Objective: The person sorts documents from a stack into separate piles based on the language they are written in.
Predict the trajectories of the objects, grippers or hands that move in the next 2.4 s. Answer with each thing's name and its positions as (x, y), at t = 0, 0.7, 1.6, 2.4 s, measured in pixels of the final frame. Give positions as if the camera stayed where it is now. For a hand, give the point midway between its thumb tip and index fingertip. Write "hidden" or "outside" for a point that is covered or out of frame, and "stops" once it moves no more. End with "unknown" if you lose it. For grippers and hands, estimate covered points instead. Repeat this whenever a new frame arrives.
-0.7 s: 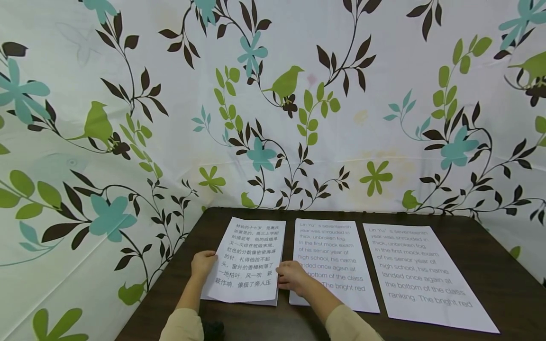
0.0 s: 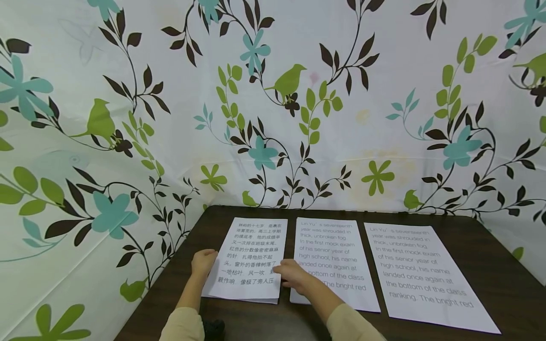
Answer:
left hand: (209, 256) (220, 249) (242, 241) (262, 244)
right hand: (273, 272) (283, 264) (306, 250) (340, 247)

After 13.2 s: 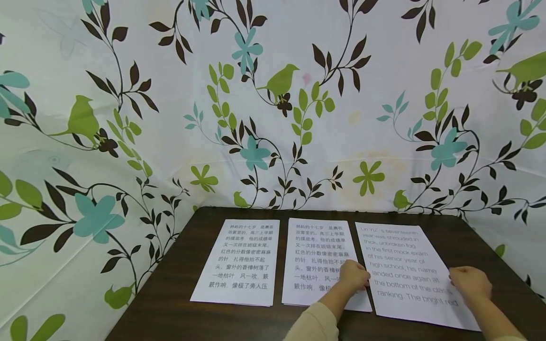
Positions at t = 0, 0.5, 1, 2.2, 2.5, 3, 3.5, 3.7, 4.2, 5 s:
left hand: (369, 281) (362, 273) (348, 261) (300, 250) (293, 251) (285, 258) (287, 258) (287, 257) (283, 252) (288, 263)

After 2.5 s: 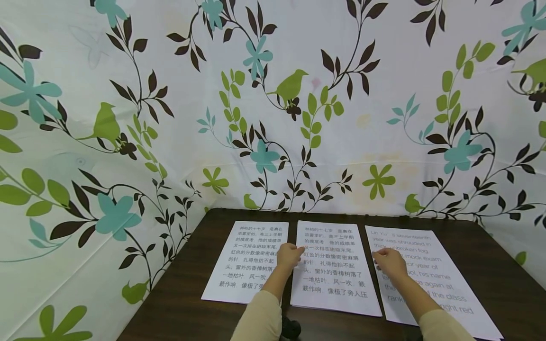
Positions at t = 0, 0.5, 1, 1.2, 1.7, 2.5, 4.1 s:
white sheet with Chinese text: (332, 263) (332, 263) (333, 263) (332, 263) (332, 262) (333, 263) (314, 253)
left hand: (301, 253) (294, 259) (295, 259) (295, 259) (292, 254) (296, 265) (276, 255)
right hand: (378, 259) (371, 264) (370, 265) (370, 264) (372, 262) (368, 268) unknown

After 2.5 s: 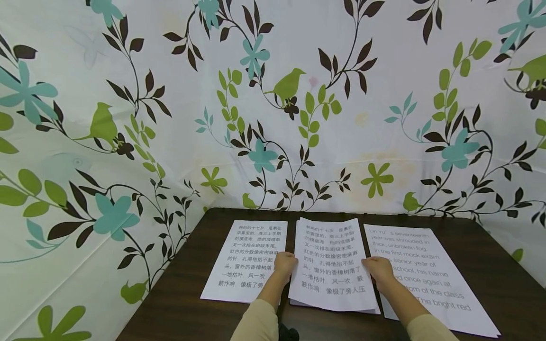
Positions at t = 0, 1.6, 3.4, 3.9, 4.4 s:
white sheet with Chinese text: (331, 261) (312, 252) (265, 252) (257, 254) (254, 255)
left hand: (295, 264) (275, 254) (224, 256) (217, 259) (216, 261)

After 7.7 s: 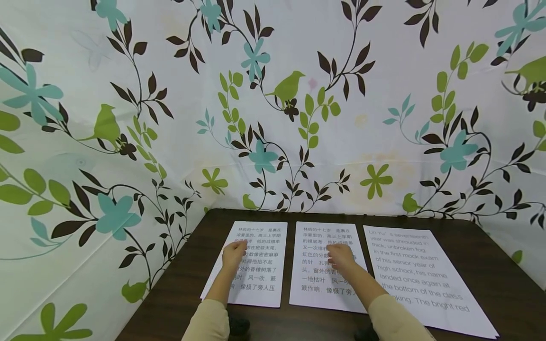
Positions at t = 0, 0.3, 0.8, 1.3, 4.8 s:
white sheet with Chinese text: (330, 263) (330, 263) (330, 263) (330, 263) (317, 249)
left hand: (242, 245) (253, 245) (269, 247) (283, 254) (278, 253)
right hand: (329, 251) (347, 253) (364, 258) (369, 262) (354, 258)

